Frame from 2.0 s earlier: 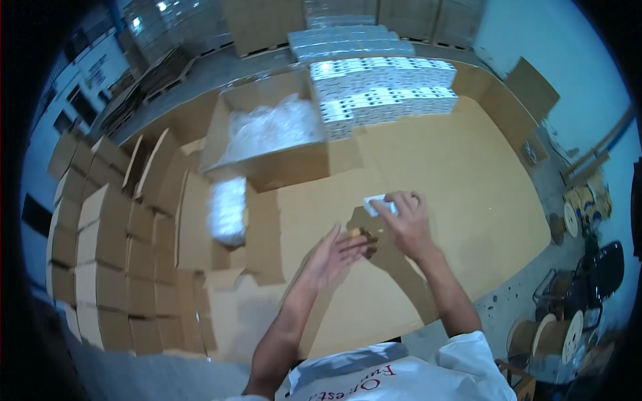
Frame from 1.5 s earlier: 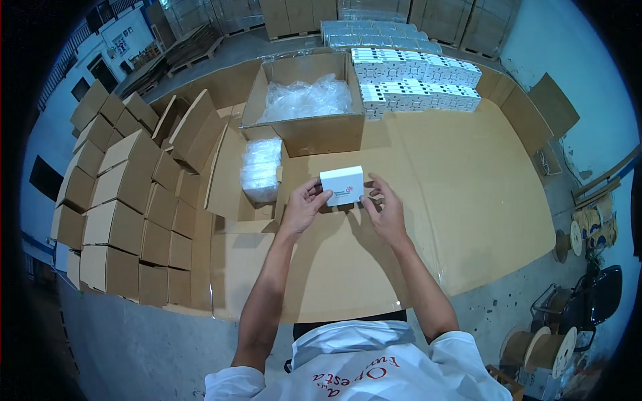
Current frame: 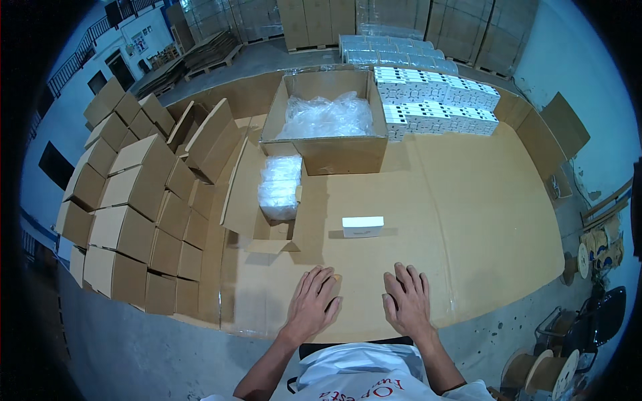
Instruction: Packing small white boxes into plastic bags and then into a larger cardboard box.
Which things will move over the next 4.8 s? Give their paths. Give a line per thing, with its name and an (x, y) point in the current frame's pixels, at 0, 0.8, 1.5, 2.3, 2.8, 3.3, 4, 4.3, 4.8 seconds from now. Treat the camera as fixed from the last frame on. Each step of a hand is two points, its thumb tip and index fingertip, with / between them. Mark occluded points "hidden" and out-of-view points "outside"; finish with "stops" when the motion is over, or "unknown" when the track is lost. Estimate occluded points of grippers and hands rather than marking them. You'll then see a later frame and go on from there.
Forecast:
small white box with logo: (363, 227) (363, 227) (363, 227) (363, 227) (363, 227) (363, 227) (362, 232) (378, 223) (362, 252)
clear plastic bag: hidden (313, 105) (319, 92) (362, 337) (359, 327) (342, 307) (341, 290) (338, 290) (335, 293)
left hand: (337, 301)/(334, 280) (311, 107)/(318, 99) (295, 93)/(309, 80) (352, 320)/(360, 311) (344, 312)/(350, 298) (343, 322)/(319, 284) (333, 310)/(328, 293) stops
right hand: (387, 298)/(389, 277) (401, 236)/(400, 220) (406, 269)/(406, 251) (375, 328)/(377, 321) (374, 319)/(379, 314) (366, 307)/(371, 303) (376, 247)/(375, 235) (393, 251)/(400, 246) (383, 276)/(390, 269)

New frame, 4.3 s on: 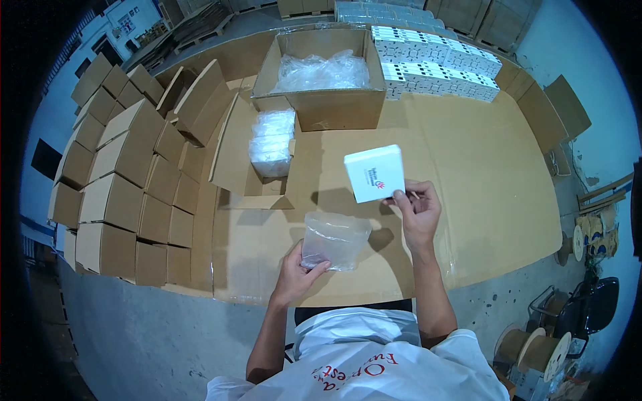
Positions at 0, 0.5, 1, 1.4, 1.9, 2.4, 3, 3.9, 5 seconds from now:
small white box with logo: (375, 173) (359, 205) (349, 226) (338, 238) (347, 237) (338, 245) (338, 245) (346, 245) (346, 244)
clear plastic bag: (334, 241) (331, 244) (328, 249) (334, 248) (348, 243) (338, 249) (338, 247) (343, 248) (344, 246)
left hand: (327, 263)/(321, 245) (325, 266)/(317, 246) (323, 267)/(316, 249) (327, 255)/(324, 244) (321, 245)/(313, 228) (307, 240)/(297, 226) (306, 239)/(296, 231) (322, 252)/(317, 236) (323, 235)/(331, 241)
right hand: (396, 193)/(403, 187) (385, 220)/(393, 213) (372, 232)/(377, 226) (363, 236)/(368, 223) (361, 245)/(380, 216) (353, 256)/(366, 230) (368, 245)/(372, 239) (358, 251)/(356, 240) (364, 241)/(361, 231)

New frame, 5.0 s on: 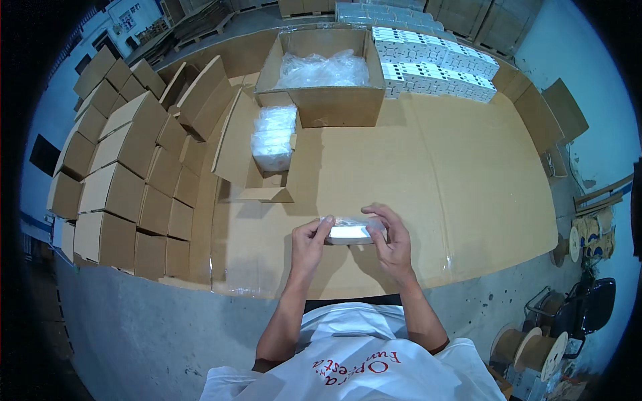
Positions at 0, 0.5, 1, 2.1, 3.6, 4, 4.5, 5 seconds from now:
small white box with logo: (349, 234) (360, 236) (323, 176) (272, 158) stops
clear plastic bag: (349, 232) (356, 234) (320, 177) (270, 159) stops
left hand: (330, 219)/(336, 226) (318, 226)/(321, 218) (258, 245)/(252, 229) (259, 248)/(251, 230) (352, 232)/(348, 208) (363, 216)/(360, 194) (370, 188)/(366, 166) (365, 179)/(363, 155)
right hand: (369, 225)/(367, 215) (347, 242)/(346, 225) (286, 206)/(287, 193) (237, 176)/(235, 167) (414, 238)/(418, 219) (441, 155)/(443, 141) (441, 41)/(440, 25) (439, 36)/(436, 27)

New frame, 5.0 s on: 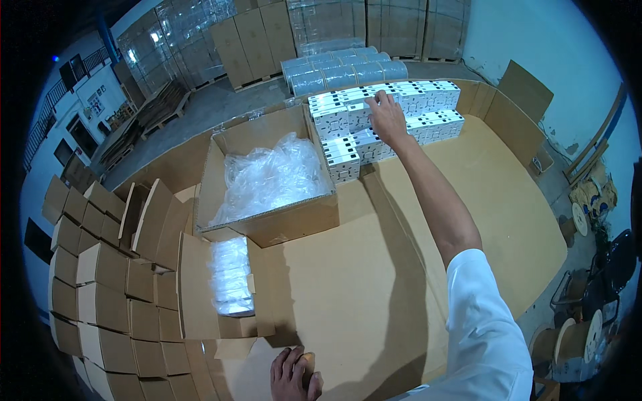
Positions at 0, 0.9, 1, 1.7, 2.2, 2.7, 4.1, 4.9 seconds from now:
small white box with logo: (377, 102) (362, 303) (352, 315) (333, 302) stops
clear plastic bag: hidden hidden hidden hidden hidden hidden (219, 215) outside
left hand: (315, 376)/(305, 355) (304, 382)/(325, 381) (299, 376)/(323, 379) (300, 373)/(294, 356) (302, 377)/(296, 360) outside/(293, 400) (210, 207)/(215, 196) (211, 393)/(195, 365)
right hand: (376, 113)/(368, 101) (374, 367)/(366, 361) (360, 387)/(351, 384) (338, 365)/(344, 361) (341, 371)/(348, 367) (354, 392)/(359, 369) (374, 350)/(375, 321) outside

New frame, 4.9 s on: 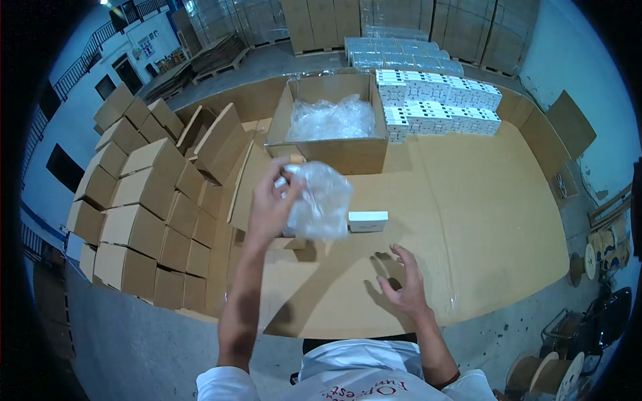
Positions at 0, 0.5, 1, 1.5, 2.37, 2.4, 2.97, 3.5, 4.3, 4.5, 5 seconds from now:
clear plastic bag: (317, 200) (348, 281) (363, 279) (363, 280) (360, 293) (360, 293) (355, 297) (353, 296) (348, 278) (356, 276) (357, 275)
left hand: (303, 182)/(296, 164) (335, 275)/(328, 254) (351, 286)/(344, 261) (351, 288)/(343, 263) (365, 284)/(369, 265) (365, 284)/(369, 265) (350, 281)/(352, 267) (348, 288)/(349, 270) (348, 295)/(343, 273) stops
right hand: (381, 281)/(391, 253) (365, 299)/(362, 292) (379, 279)/(388, 258) (380, 270)/(382, 264) (375, 280)/(373, 276) (376, 280)/(374, 276) (375, 284)/(375, 279) (373, 291)/(377, 287) (370, 280)/(366, 273) (371, 283)/(364, 276) (381, 229)/(378, 214)

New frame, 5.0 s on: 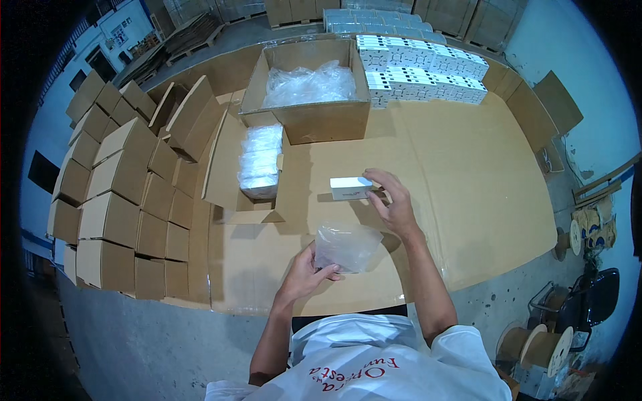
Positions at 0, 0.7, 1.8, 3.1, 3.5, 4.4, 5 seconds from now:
small white box with logo: (351, 188) (371, 199) (343, 246) (334, 251) (341, 254) (345, 251) (347, 267)
clear plastic bag: (346, 247) (342, 244) (337, 258) (332, 259) (340, 260) (340, 250) (346, 267)
left hand: (335, 266)/(332, 245) (332, 263)/(330, 243) (333, 268)/(326, 247) (308, 244)/(297, 230) (313, 245)/(302, 232) (328, 257)/(316, 229) (332, 274)/(336, 267)
right hand: (371, 193)/(368, 176) (388, 212)/(400, 198) (363, 242)/(367, 236) (351, 250)/(352, 242) (363, 250)/(362, 244) (354, 264)/(361, 235) (367, 276)/(362, 272)

